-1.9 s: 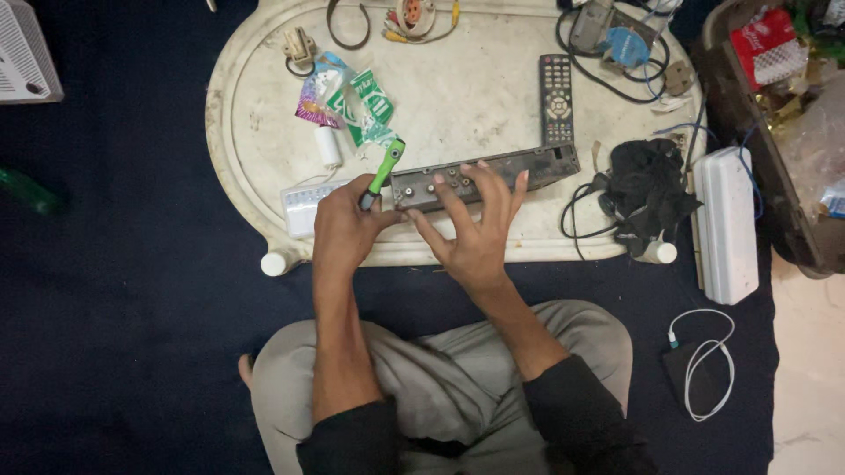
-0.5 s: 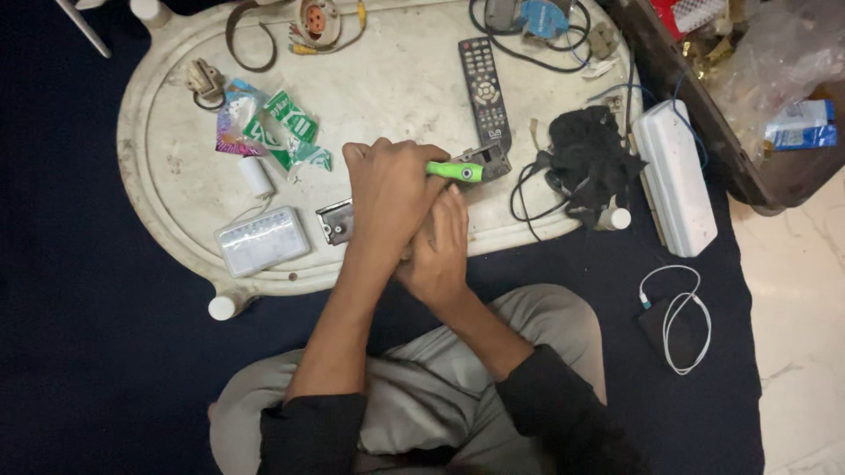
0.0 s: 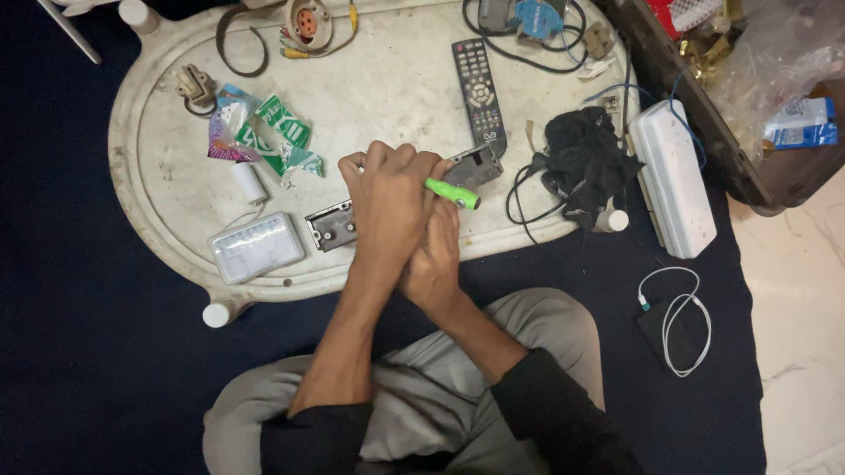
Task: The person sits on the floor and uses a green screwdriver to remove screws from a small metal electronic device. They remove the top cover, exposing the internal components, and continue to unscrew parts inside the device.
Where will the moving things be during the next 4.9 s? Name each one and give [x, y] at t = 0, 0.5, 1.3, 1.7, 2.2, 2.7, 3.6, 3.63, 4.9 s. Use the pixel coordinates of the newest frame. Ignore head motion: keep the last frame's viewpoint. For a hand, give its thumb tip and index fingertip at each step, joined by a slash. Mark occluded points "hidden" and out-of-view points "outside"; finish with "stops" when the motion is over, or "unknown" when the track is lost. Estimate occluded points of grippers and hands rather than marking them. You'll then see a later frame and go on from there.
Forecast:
green screwdriver: [441, 189] [440, 187] [421, 216] [424, 218] [395, 207] [404, 214] [406, 223] [406, 224] [416, 248]
vented metal cover: [462, 156] [447, 138] [427, 170] [423, 174] [405, 174] [396, 178] [393, 183] [392, 182] [372, 192]
set-top box chassis with circuit board: [404, 199] [403, 189] [432, 185] [432, 183] [422, 183] [412, 186] [414, 188] [414, 189] [364, 161]
left hand: [447, 167]/[437, 168] [443, 153]/[428, 139] [401, 189]/[395, 174] [404, 189]/[396, 166] [373, 189]/[369, 182] [377, 196]/[373, 183] [384, 206]/[378, 191] [385, 207]/[379, 191] [394, 228]/[388, 211]
right hand: [387, 235]/[405, 202] [382, 229]/[399, 196] [391, 228]/[406, 197] [385, 229]/[402, 195] [378, 230]/[394, 186] [385, 224]/[395, 182] [394, 225]/[399, 195] stops

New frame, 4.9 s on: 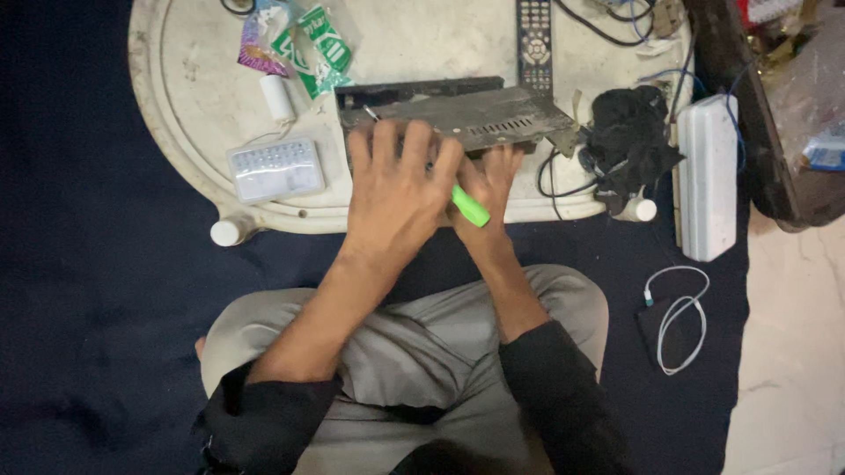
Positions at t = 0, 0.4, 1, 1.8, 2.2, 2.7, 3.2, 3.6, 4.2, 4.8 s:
green screwdriver: [462, 201] [457, 205] [447, 215] [436, 221] [435, 218] [473, 162] [514, 139] [534, 140] [517, 132] [554, 146]
vented metal cover: [452, 121] [456, 126] [463, 129] [451, 162] [451, 167] [454, 161] [454, 161] [444, 165] [433, 156] [443, 156]
set-top box chassis with circuit board: [422, 95] [429, 103] [439, 96] [452, 110] [452, 110] [452, 110] [452, 110] [452, 110] [435, 101] [445, 100]
left hand: [442, 175]/[440, 154] [432, 176]/[435, 152] [421, 173]/[419, 143] [408, 188]/[411, 175] [405, 200]/[404, 184] [455, 195]/[454, 167] [460, 175]/[462, 152] [401, 156]/[350, 136] [376, 141]/[343, 130] [478, 224]/[465, 134]
right hand: [438, 174]/[447, 146] [430, 181]/[444, 152] [424, 178]/[431, 154] [421, 229]/[434, 204] [420, 223]/[410, 225] [459, 175]/[461, 164] [505, 163]/[501, 161] [518, 160]/[513, 166] [509, 151]/[502, 162] [546, 160]/[538, 174]

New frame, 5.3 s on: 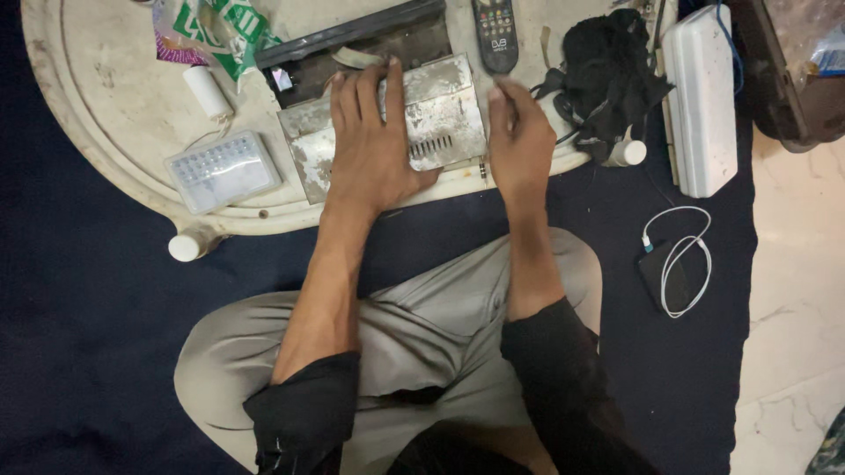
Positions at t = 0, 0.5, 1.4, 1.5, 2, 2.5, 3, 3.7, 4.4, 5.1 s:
vented metal cover: [383, 128] [390, 137] [382, 126] [381, 122] [379, 124] [381, 117] [381, 118] [402, 142] [451, 105] [360, 108]
left hand: [435, 168]/[392, 63] [431, 184]/[413, 77] [430, 175]/[391, 65] [430, 174]/[385, 62] [433, 170]/[393, 63] [428, 172]/[391, 54] [443, 169]/[391, 57] [456, 190]/[408, 79] [476, 187]/[408, 65] [307, 66]/[335, 52]
right hand: [495, 98]/[502, 84] [460, 96]/[476, 69] [484, 126]/[469, 87] [482, 128]/[472, 89] [462, 131]/[470, 97] [458, 125]/[478, 92] [457, 139]/[473, 102] [463, 150]/[468, 126] [412, 163]/[439, 120] [465, 100]/[430, 87]

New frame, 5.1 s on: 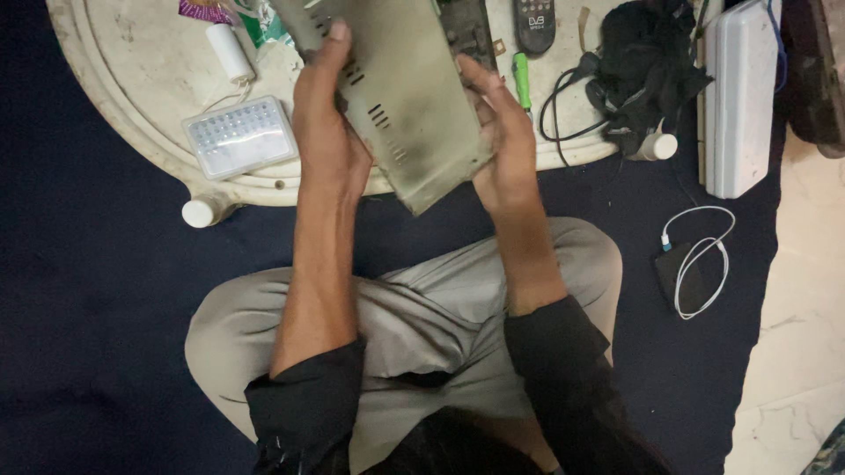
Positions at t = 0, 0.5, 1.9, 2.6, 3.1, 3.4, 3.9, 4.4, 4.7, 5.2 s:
vented metal cover: [393, 86] [355, 73] [334, 32] [248, 12] [194, 35] [176, 44] [182, 54] [183, 42] stops
left hand: [334, 34]/[363, 21] [274, 43]/[304, 15] [335, 70]/[324, 59] [298, 69]/[280, 63] [280, 70]/[268, 63] [264, 78]/[264, 66] [256, 80]/[256, 60] [330, 64]/[329, 31] [421, 82]/[423, 44] [486, 114]/[497, 89]
right hand: [497, 83]/[460, 66] [473, 117]/[461, 80] [487, 71]/[467, 40] [399, 106]/[423, 21] [308, 82]/[297, 23] [288, 87]/[273, 30] [270, 89]/[250, 31] [348, 81]/[335, 36] [427, 92]/[425, 45] [500, 110]/[509, 79]

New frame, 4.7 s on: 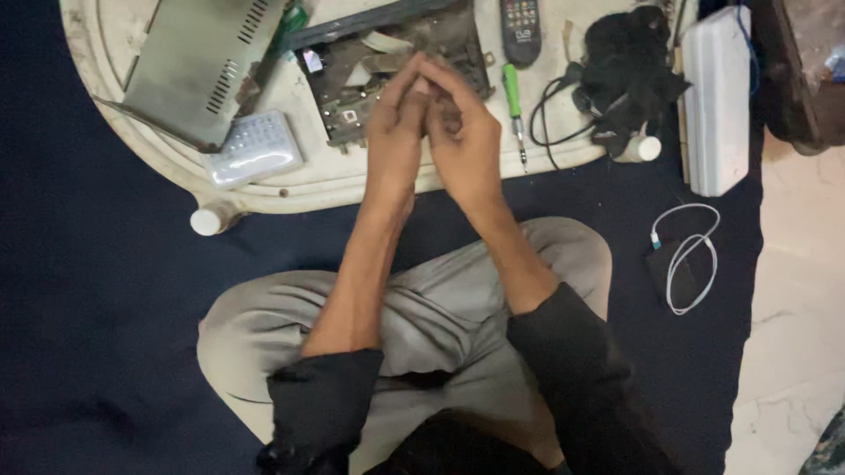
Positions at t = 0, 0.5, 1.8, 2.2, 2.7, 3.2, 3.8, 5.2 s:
green screwdriver: [515, 108] [515, 108] [476, 70] [390, 69] [350, 56] [347, 67] [345, 58] [355, 53]
left hand: [421, 96]/[422, 61] [483, 125]/[492, 101] [470, 95]/[462, 46] [398, 85]/[378, 43] [365, 73]/[347, 52] [355, 84]/[338, 55] [352, 69]/[333, 49] [367, 68]/[342, 52]
right hand: [427, 105]/[425, 62] [496, 120]/[504, 91] [470, 99]/[485, 55] [407, 118]/[412, 77] [397, 122]/[388, 106] [393, 126]/[386, 103] [400, 131]/[388, 100] [390, 131]/[389, 113]

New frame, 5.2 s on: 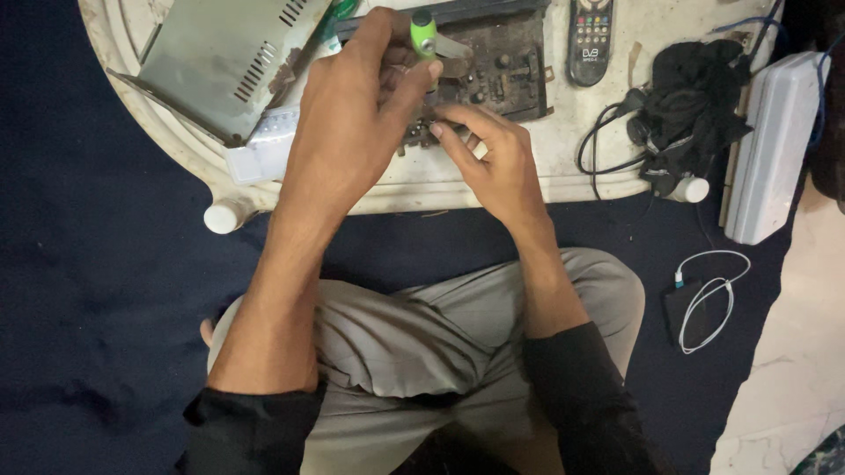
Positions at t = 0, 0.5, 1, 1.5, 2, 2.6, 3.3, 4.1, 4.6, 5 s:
green screwdriver: [426, 47] [435, 43] [421, 56] [436, 53] [432, 48] [444, 48] [463, 74] [453, 76] [455, 79] [459, 90]
set-top box chassis with circuit board: [452, 69] [452, 69] [452, 69] [452, 69] [452, 69] [452, 69] [443, 62] [442, 57] [442, 56] [446, 51]
left hand: [435, 66]/[408, 42] [448, 62]/[423, 25] [442, 67]/[401, 48] [450, 69]/[425, 39] [448, 68]/[422, 35] [469, 64]/[431, 35] [475, 84]/[467, 53] [465, 90]/[456, 59] [465, 89]/[457, 57] [470, 99]/[459, 74]
right hand: [436, 131]/[437, 110] [436, 129]/[435, 109] [435, 131]/[434, 109] [441, 125]/[439, 100] [470, 101]/[465, 82] [513, 99]/[510, 89] [510, 118]/[518, 104] [529, 98]/[537, 109] [528, 106]/[540, 97] [526, 105]/[548, 98]

